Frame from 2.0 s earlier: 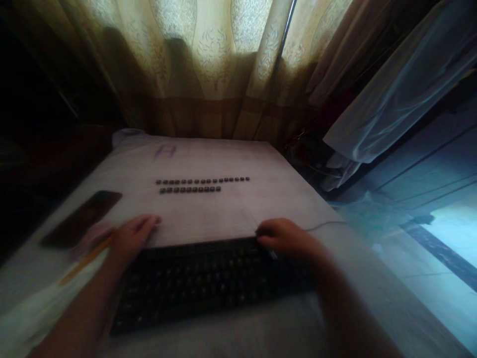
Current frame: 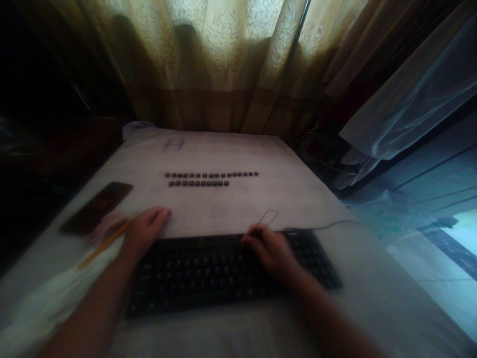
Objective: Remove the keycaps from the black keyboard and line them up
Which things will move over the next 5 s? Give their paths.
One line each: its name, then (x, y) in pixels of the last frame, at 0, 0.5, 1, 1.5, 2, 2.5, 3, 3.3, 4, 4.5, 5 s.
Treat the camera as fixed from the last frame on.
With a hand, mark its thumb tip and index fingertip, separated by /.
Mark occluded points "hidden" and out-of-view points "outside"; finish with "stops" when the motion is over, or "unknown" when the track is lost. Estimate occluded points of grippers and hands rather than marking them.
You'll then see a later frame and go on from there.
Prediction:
wire keycap puller: (260, 227) (273, 224) (261, 252) (229, 273) hidden hidden hidden hidden hidden hidden hidden
small black keycap: hidden (245, 238) (237, 248) (217, 243) (228, 246) (225, 237) (239, 184) (231, 183) stops
left hand: (166, 212)/(169, 214) (194, 226)/(194, 216) (234, 255)/(238, 249) (217, 238)/(216, 241) (230, 252)/(229, 231) (228, 248)/(228, 228) (171, 210)/(174, 204) (166, 210)/(168, 208) stops
right hand: (251, 234)/(249, 235) (259, 229)/(257, 229) (245, 250)/(239, 248) (229, 259)/(222, 257) (234, 253)/(226, 245) (233, 248)/(224, 246) (241, 186)/(237, 185) (235, 184)/(231, 182) (239, 185)/(234, 178) (230, 248)/(220, 247) (234, 240)/(231, 243)

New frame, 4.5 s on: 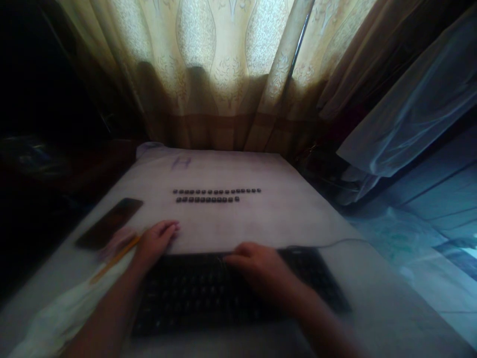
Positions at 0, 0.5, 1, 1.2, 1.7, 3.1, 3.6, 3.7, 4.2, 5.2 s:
wire keycap puller: hidden hidden (279, 237) (275, 238) (259, 250) (265, 239) (251, 277) (249, 292) (236, 279) hidden
small black keycap: hidden hidden hidden hidden hidden (235, 254) (225, 260) (221, 259) (225, 256) (250, 227)
left hand: (177, 225)/(177, 223) (177, 226)/(177, 223) (177, 227)/(177, 224) (176, 226)/(177, 224) (176, 227)/(177, 224) (233, 263)/(234, 245) (227, 266)/(226, 269) (220, 264)/(222, 265) (221, 259)/(228, 253) (205, 244)/(208, 223)
right hand: (235, 264)/(226, 263) (239, 257)/(236, 259) (267, 247)/(267, 248) (261, 252)/(260, 253) (255, 261)/(252, 263) (248, 246)/(245, 250) (229, 270)/(222, 265) (229, 270)/(221, 261) (235, 262)/(227, 259) (251, 232)/(246, 228)

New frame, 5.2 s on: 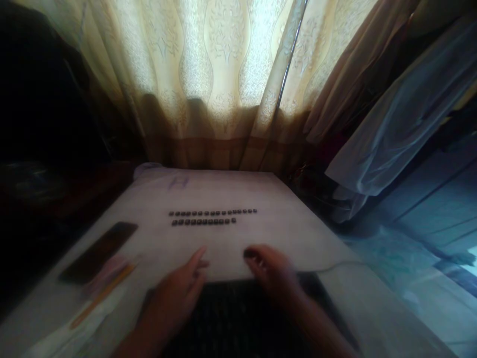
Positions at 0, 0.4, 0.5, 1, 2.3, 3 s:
wire keycap puller: hidden hidden hidden hidden (223, 322) (301, 273)
small black keycap: (247, 254) (249, 221) (244, 220) (239, 218) stops
left hand: (202, 273)/(205, 248) (162, 250)/(165, 246) (161, 251)/(163, 248) (161, 252)/(164, 249) stops
right hand: (249, 258)/(243, 254) (251, 222)/(247, 220) (246, 221)/(243, 219) (241, 222)/(238, 217) (237, 293)/(233, 296) (277, 272)/(281, 271)

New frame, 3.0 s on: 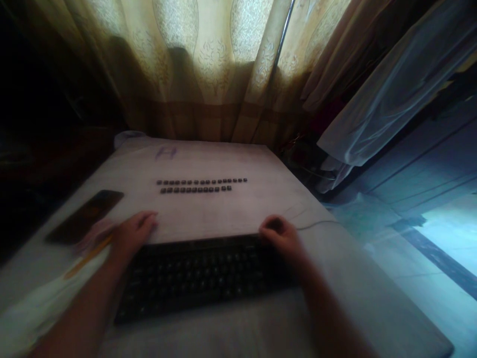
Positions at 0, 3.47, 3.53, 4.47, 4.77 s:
wire keycap puller: (282, 228) (265, 238) (264, 239) (275, 231) (255, 231)
right hand: (260, 229)/(264, 228) (252, 240)/(250, 245) (251, 240)/(250, 246) (251, 229)/(250, 236) (235, 230)/(233, 236)

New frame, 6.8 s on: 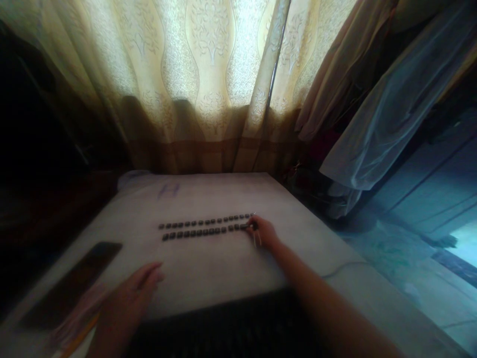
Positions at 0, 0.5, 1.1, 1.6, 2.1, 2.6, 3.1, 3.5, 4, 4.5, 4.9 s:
wire keycap puller: (256, 231) (256, 229) (267, 230) (318, 265) (315, 291) (309, 299) (299, 292) (299, 305) (297, 305) (301, 289) (315, 283)
left hand: (157, 272)/(159, 267) (156, 272)/(158, 272) (156, 273)/(158, 271) (157, 274)/(158, 270) (153, 292)/(153, 288) (155, 294)/(154, 287) (157, 294)/(157, 286) stops
right hand: (249, 230)/(248, 227) (249, 229)/(247, 227) (259, 228)/(258, 228) (297, 255)/(286, 258) (297, 300)/(294, 299) (292, 309)/(293, 311) (288, 305)/(286, 309) (285, 310)/(283, 317) (285, 311)/(283, 315) (288, 299)/(288, 305) (300, 289)/(298, 297)

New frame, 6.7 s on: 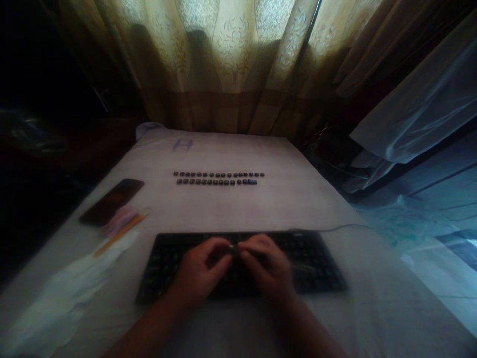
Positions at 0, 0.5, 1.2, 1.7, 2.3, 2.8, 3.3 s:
wire keycap puller: (265, 257) (261, 274) (261, 274) hidden hidden (273, 181) (335, 206)
small black keycap: (232, 248) (233, 252) (232, 248) (268, 183) (260, 181) stops
left hand: (229, 256)/(231, 249) (228, 255)/(230, 245) (225, 254)/(230, 241) (176, 224)/(179, 217) (164, 223)/(168, 217) (165, 220)/(168, 217) (164, 217)/(166, 215)
right hand: (244, 252)/(238, 247) (240, 257)/(233, 246) (242, 255)/(234, 245) (272, 185)/(268, 182) (262, 183)/(259, 179) (268, 184)/(264, 178) (316, 197)/(312, 202)

